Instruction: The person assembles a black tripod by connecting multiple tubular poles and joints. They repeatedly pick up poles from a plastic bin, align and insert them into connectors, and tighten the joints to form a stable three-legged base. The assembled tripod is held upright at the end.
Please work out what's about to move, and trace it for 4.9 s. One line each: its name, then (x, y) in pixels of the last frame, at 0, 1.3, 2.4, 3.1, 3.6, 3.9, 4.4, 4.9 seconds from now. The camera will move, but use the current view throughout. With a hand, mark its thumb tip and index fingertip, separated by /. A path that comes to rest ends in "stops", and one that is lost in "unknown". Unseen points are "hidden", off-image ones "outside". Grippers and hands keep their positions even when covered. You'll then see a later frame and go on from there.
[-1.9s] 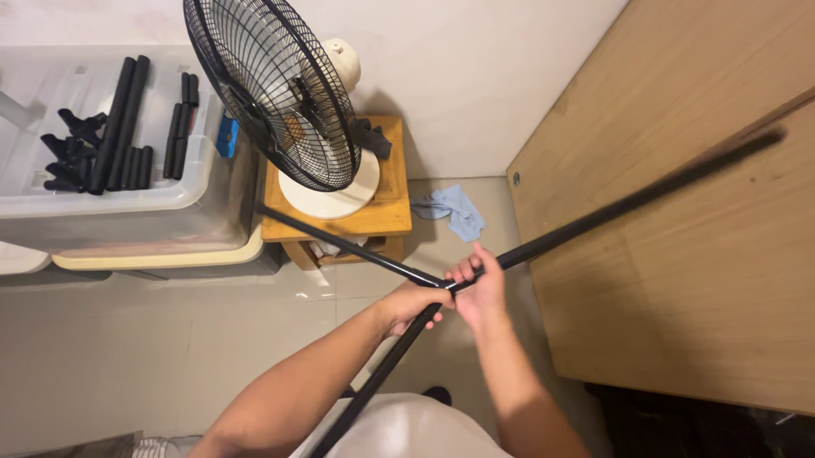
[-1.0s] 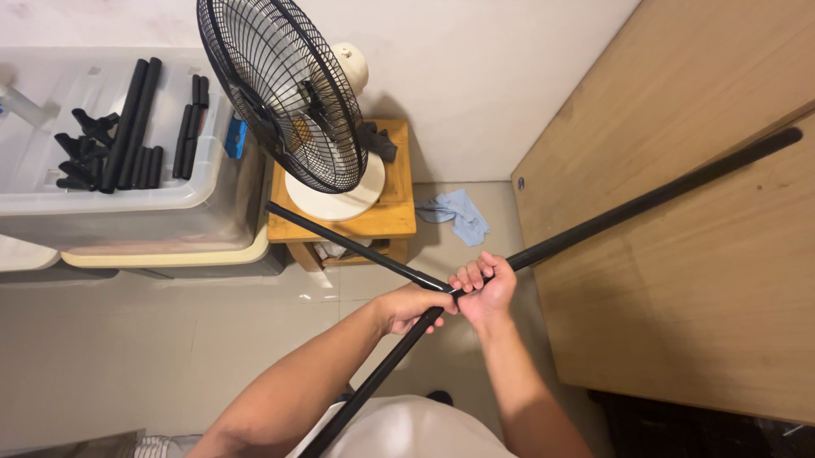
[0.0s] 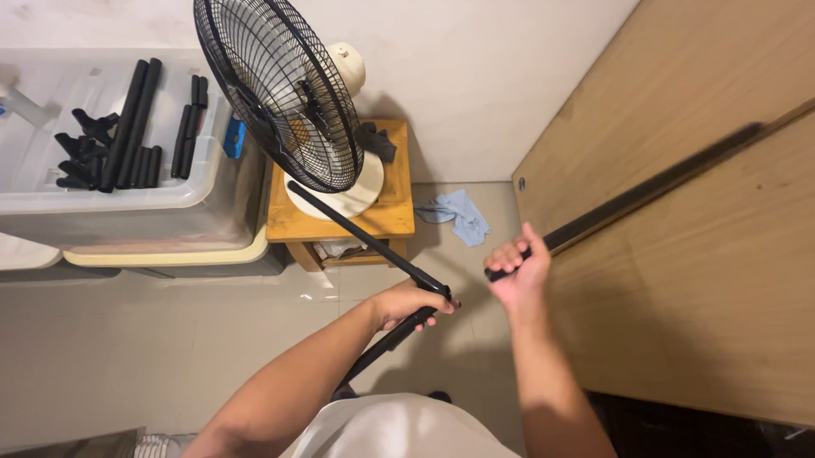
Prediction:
long black pole: (627, 202) (489, 257) (202, 192) (169, 136) (164, 136) (158, 135) (149, 137) (146, 141)
black pole: (400, 338) (425, 305) (328, 305) (284, 300) (271, 297) (273, 294) (258, 286) (269, 279)
black corner connector with two attached poles: (436, 291) (385, 290) (281, 296) (244, 300) (238, 300) (240, 297) (232, 289) (231, 281)
left hand: (450, 309)/(455, 307) (401, 306)/(401, 300) (297, 307)/(301, 300) (256, 309)/(263, 305) (248, 307)/(254, 304) (248, 303)/(253, 300) (242, 295)/(252, 294) (243, 287)/(250, 285)
right hand: (528, 226)/(526, 251) (503, 294)/(496, 277) (273, 251)/(264, 251) (170, 209)/(182, 209) (160, 205)/(176, 203) (149, 205)/(166, 211) (144, 199)/(178, 197) (176, 185)/(192, 195)

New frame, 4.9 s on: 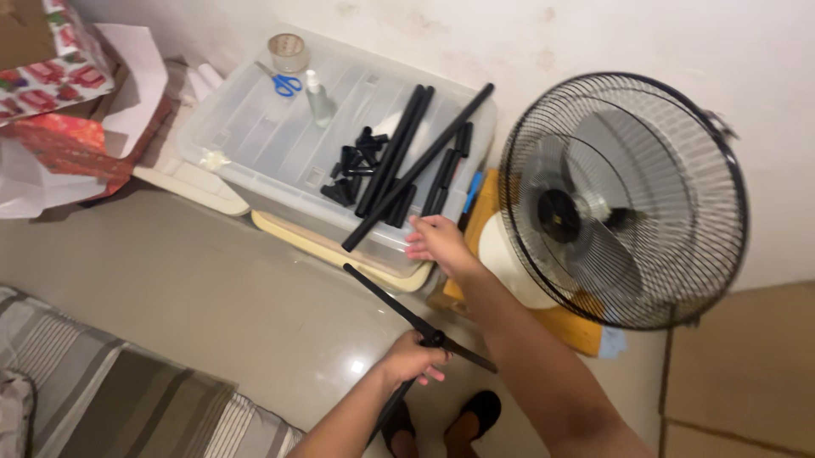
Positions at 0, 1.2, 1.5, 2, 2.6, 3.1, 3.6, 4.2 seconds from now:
black pole: (470, 356) outside outside (724, 447) outside outside (707, 434) (701, 434)
black corner connector with two attached poles: (430, 337) (625, 409) (708, 429) (696, 403) (695, 395) (700, 403) (688, 393) (683, 395)
left hand: (448, 356)/(442, 347) (614, 437)/(612, 399) (699, 457)/(737, 436) (695, 412)/(699, 406) (702, 393)/(693, 387) (700, 403)/(694, 396) (693, 406)/(689, 394) (687, 411)/(680, 391)
right hand: (415, 217)/(415, 226) outside outside (718, 446)/(709, 452) (711, 422)/(692, 441) (743, 435)/(705, 442) (711, 430)/(695, 436) (696, 430)/(693, 436)

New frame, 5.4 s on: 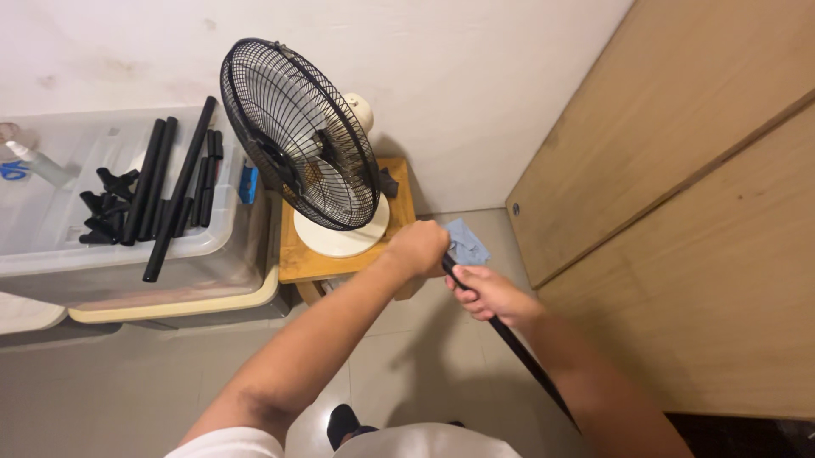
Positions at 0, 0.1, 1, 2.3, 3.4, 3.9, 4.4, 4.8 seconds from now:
black pole: (512, 341) (512, 350) (455, 270) (518, 351) (509, 309) (491, 307) (558, 344) (526, 360)
black corner connector with two attached poles: (433, 252) (434, 254) (422, 257) (441, 252) (438, 261) (439, 259) (431, 269) (438, 263)
left hand: (440, 266)/(432, 254) (437, 268)/(430, 255) (440, 277)/(427, 259) (445, 277)/(436, 256) (447, 279)/(438, 262) (449, 277)/(438, 259) (444, 291)/(429, 275) (454, 279)/(445, 267)
right hand: (458, 269)/(454, 287) (449, 270)/(449, 290) (450, 271)/(458, 280) (458, 268)/(458, 286) (461, 277)/(471, 279) (456, 277)/(462, 283) (457, 283)/(467, 284) (462, 277)/(469, 298)

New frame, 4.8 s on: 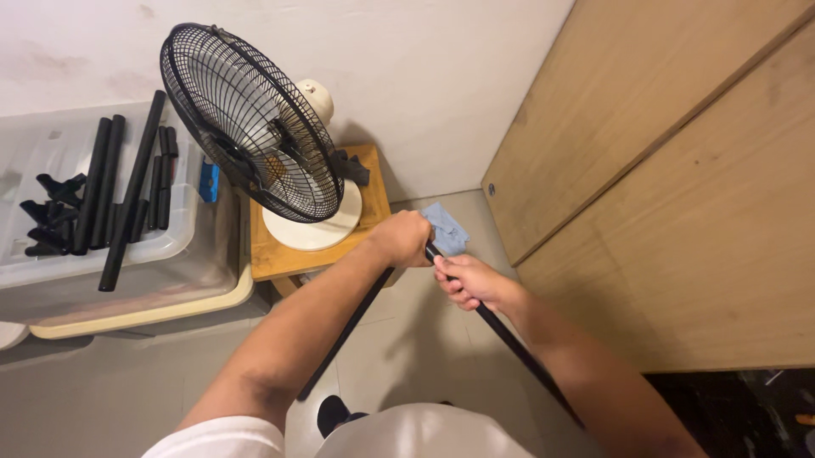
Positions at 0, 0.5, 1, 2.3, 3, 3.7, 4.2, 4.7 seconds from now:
black pole: (507, 336) (516, 312) (504, 328) (535, 319) (489, 317) (396, 324) (76, 321) outside
black corner connector with two attached poles: (413, 248) (410, 251) (412, 249) (410, 253) (398, 238) (322, 301) (214, 335) (185, 321)
left hand: (430, 263)/(420, 252) (423, 272)/(410, 258) (431, 266)/(420, 252) (426, 273)/(412, 259) (414, 251)/(399, 237) (337, 309)/(323, 301) (228, 343)/(214, 335) (198, 332)/(190, 321)
right hand: (438, 261)/(447, 280) (433, 267)/(449, 269) (435, 261)/(448, 285) (436, 266)/(447, 269) (490, 234)/(470, 252) (414, 254)/(413, 241) (250, 225)/(257, 206) (199, 161)/(211, 161)

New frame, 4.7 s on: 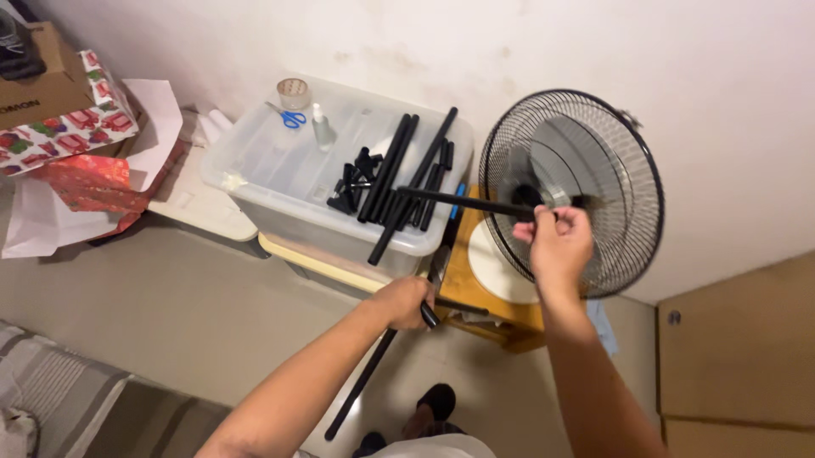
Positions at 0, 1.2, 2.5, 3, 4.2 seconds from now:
black pole: (469, 204) (417, 157) (413, 162) stops
black corner connector with two attached poles: (420, 309) (400, 288) (633, 339) (658, 342) (705, 333)
left hand: (426, 325)/(424, 312) (396, 302)/(401, 288) (628, 373)/(649, 320) (689, 337)/(658, 337) (741, 334)/(718, 343)
right hand: (544, 208)/(549, 212) (413, 193)/(421, 194) (660, 370)/(672, 363) (666, 374)/(674, 381) (735, 361)/(717, 377)

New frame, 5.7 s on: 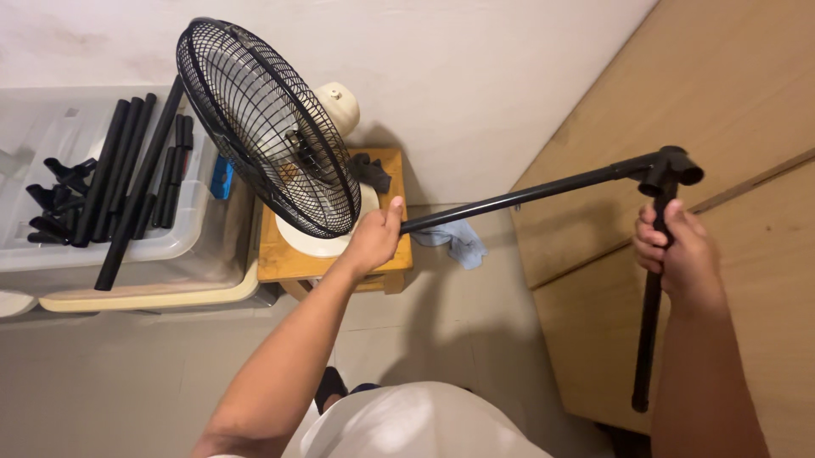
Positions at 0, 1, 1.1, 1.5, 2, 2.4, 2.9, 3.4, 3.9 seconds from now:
black corner connector with two attached poles: (662, 174) (679, 147) (693, 146) (693, 150) (696, 149) (679, 139) (527, 175) (448, 215) (437, 225)
left hand: (399, 198)/(394, 239) (399, 157)/(414, 171) (431, 195)/(431, 203) (511, 338)/(494, 337) (517, 332)/(500, 344) (504, 327)/(495, 313) (461, 241)/(448, 222) (456, 232)/(432, 197) (453, 217)/(443, 227)
right hand: (677, 196)/(651, 218) (686, 174)/(654, 194) (697, 172)/(659, 190) (690, 171)/(649, 183) (692, 170)/(655, 182) (685, 167)/(646, 182) (545, 202)/(533, 211) (473, 230)/(469, 244) (461, 243)/(458, 259)

